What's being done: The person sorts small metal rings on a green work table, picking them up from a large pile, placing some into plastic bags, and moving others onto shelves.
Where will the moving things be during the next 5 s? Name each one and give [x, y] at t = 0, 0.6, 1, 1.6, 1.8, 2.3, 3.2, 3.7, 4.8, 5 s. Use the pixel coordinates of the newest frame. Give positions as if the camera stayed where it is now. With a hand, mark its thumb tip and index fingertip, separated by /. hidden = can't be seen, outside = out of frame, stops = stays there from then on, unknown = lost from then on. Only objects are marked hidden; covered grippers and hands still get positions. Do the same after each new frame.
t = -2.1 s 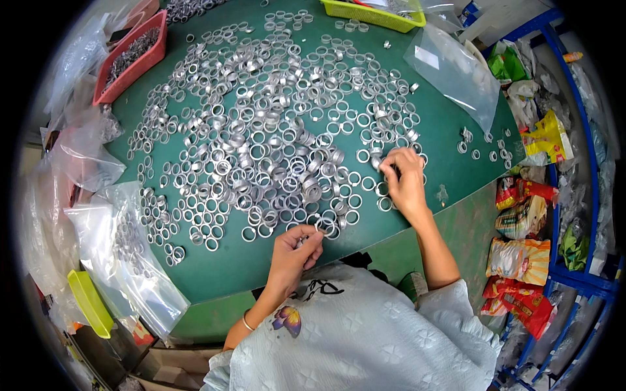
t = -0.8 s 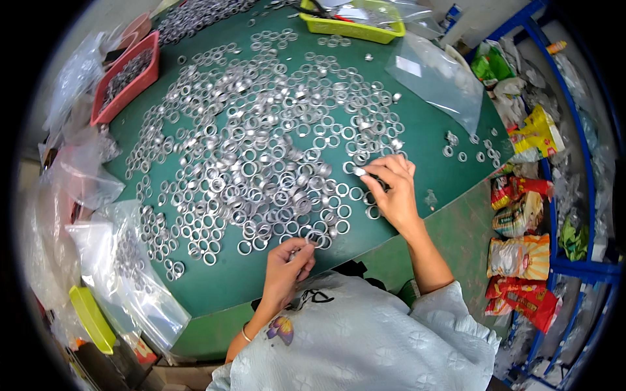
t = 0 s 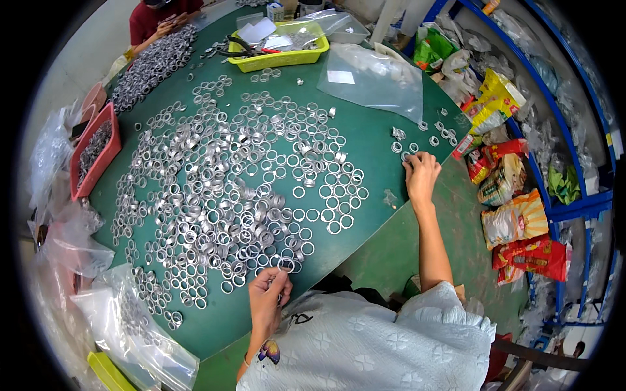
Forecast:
handful of silver metal rings: [279, 296] [245, 328] outside hidden hidden hidden [217, 347] [230, 326] [213, 330] [214, 329]
wide silver metal ring: hidden [253, 308] outside hidden hidden hidden hidden hidden hidden hidden
left hand: [284, 273]/[288, 273] [252, 312]/[249, 304] outside unknown
right hand: [404, 163]/[407, 158] [263, 308]/[252, 301] [236, 350]/[232, 351] [235, 370]/[233, 368] [240, 376]/[238, 372] [244, 365]/[243, 363] [232, 264]/[223, 258] [193, 263]/[185, 255] [215, 284]/[200, 282] [190, 269]/[182, 265]

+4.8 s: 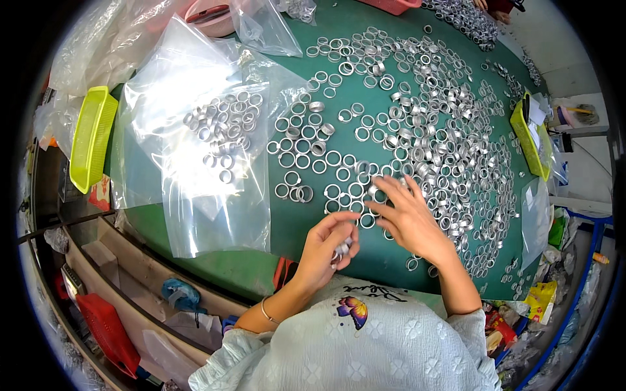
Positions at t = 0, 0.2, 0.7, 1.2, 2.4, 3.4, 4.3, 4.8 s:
handful of silver metal rings: [340, 250] [338, 250] [321, 246] [325, 257] [367, 220] [352, 145] [358, 148] [351, 149]
few silver metal rings: hidden hidden hidden hidden hidden hidden [381, 66] [381, 36]
left hand: [349, 227]/[357, 217] [343, 226]/[355, 226] [323, 222]/[332, 234] [334, 237]/[345, 236] [388, 213]/[393, 212] [344, 121]/[353, 114] [350, 128]/[362, 119] [346, 128]/[354, 125]
right hand: [383, 217]/[375, 200] [389, 185]/[385, 172] [354, 179]/[347, 165] [340, 183]/[330, 164] [436, 99]/[445, 81] [375, 109]/[377, 106] [386, 67]/[383, 63] [384, 43]/[383, 39]

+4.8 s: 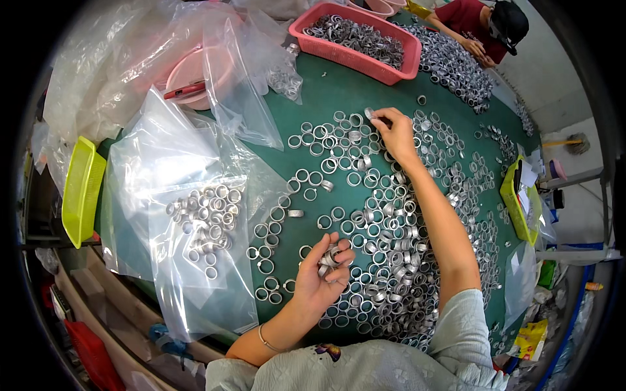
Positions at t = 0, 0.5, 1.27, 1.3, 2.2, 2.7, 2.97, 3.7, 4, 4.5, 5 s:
handful of silver metal rings: [328, 260] [331, 260] [336, 263] [336, 264] [340, 268] [337, 269] [341, 266] [348, 271] [344, 274] [346, 266] [351, 282]
few silver metal rings: [371, 114] [386, 140] [371, 111] [378, 113] [374, 183] hidden hidden hidden hidden hidden hidden
silver metal ring: hidden hidden hidden hidden hidden hidden hidden hidden [403, 138] [357, 246] hidden
left hand: [325, 236]/[332, 235] [329, 237]/[335, 238] [333, 242]/[343, 241] [333, 242]/[343, 241] [334, 244]/[348, 234] [334, 247]/[347, 231] [344, 249]/[349, 237] [338, 246]/[356, 246] [344, 252]/[361, 237] [343, 248]/[353, 228] [351, 261]/[360, 263]
right hand: [374, 122]/[373, 118] [394, 137]/[381, 126] [373, 110]/[365, 110] [381, 111]/[372, 111] [375, 189]/[370, 176] [368, 158]/[364, 162] [366, 129]/[350, 117] [409, 201]/[397, 200] [405, 148]/[404, 138] [373, 241]/[370, 233] [378, 194]/[375, 186]

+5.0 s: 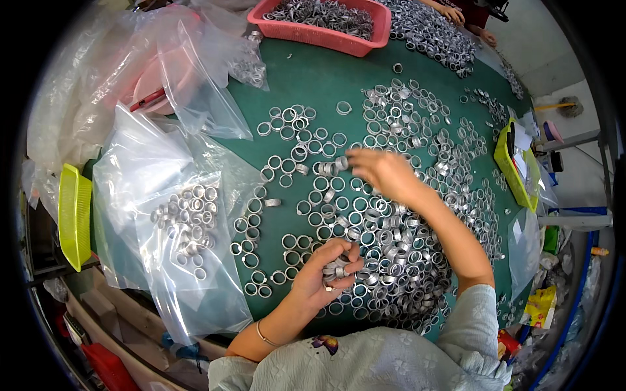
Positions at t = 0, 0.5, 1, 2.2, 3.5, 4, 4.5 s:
handful of silver metal rings: [335, 269] [335, 270] [335, 267] [335, 260] [323, 253] [324, 254] [337, 262]
pair of silver metal rings: [337, 166] [335, 173] [331, 178] [354, 237] hidden hidden hidden
left hand: [334, 246]/[343, 248] [334, 241]/[341, 256] [332, 238]/[342, 241] [352, 256]/[345, 224] [307, 229]/[323, 218] [312, 234]/[330, 216] [324, 233]/[343, 233]
right hand: [358, 172]/[354, 164] [344, 178]/[339, 162] [343, 182]/[336, 171] [360, 252]/[358, 232] [309, 173]/[312, 164] [315, 159]/[303, 147] [312, 169]/[311, 162]

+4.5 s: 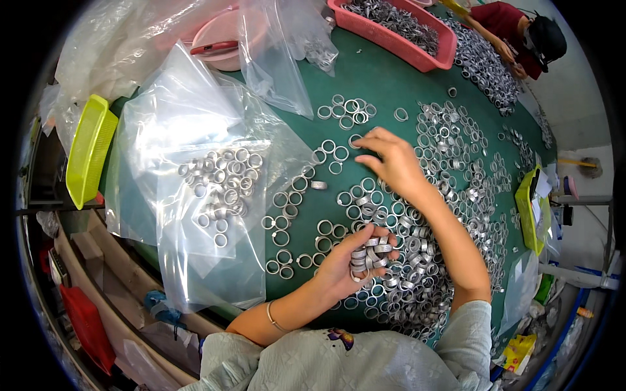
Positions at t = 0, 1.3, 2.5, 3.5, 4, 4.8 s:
handful of silver metal rings: [370, 257] [367, 247] [358, 240] [359, 239] [361, 242] [363, 248]
left hand: [364, 227]/[382, 231] [357, 223]/[378, 214] [343, 216]/[360, 210] [346, 217]/[361, 209] [347, 219]/[362, 211] [348, 221]/[365, 215]
right hand: [362, 164]/[363, 156] [363, 154]/[363, 148] [366, 154]/[365, 153] [348, 128]/[347, 119] [364, 136]/[358, 124] [430, 276]/[425, 275]

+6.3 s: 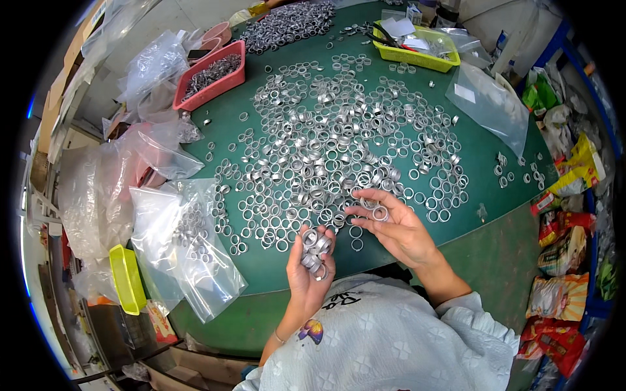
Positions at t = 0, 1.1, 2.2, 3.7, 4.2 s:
handful of silver metal rings: [314, 252] [277, 285] [186, 246] hidden hidden
silver metal ring: [379, 212] [331, 239] hidden hidden hidden
left hand: [293, 238]/[301, 226] [258, 278]/[262, 269] [187, 271]/[191, 261] unknown
right hand: [374, 222]/[360, 192] [328, 229]/[315, 233] [231, 272]/[233, 269] [312, 303]/[304, 295] [310, 314]/[306, 301]

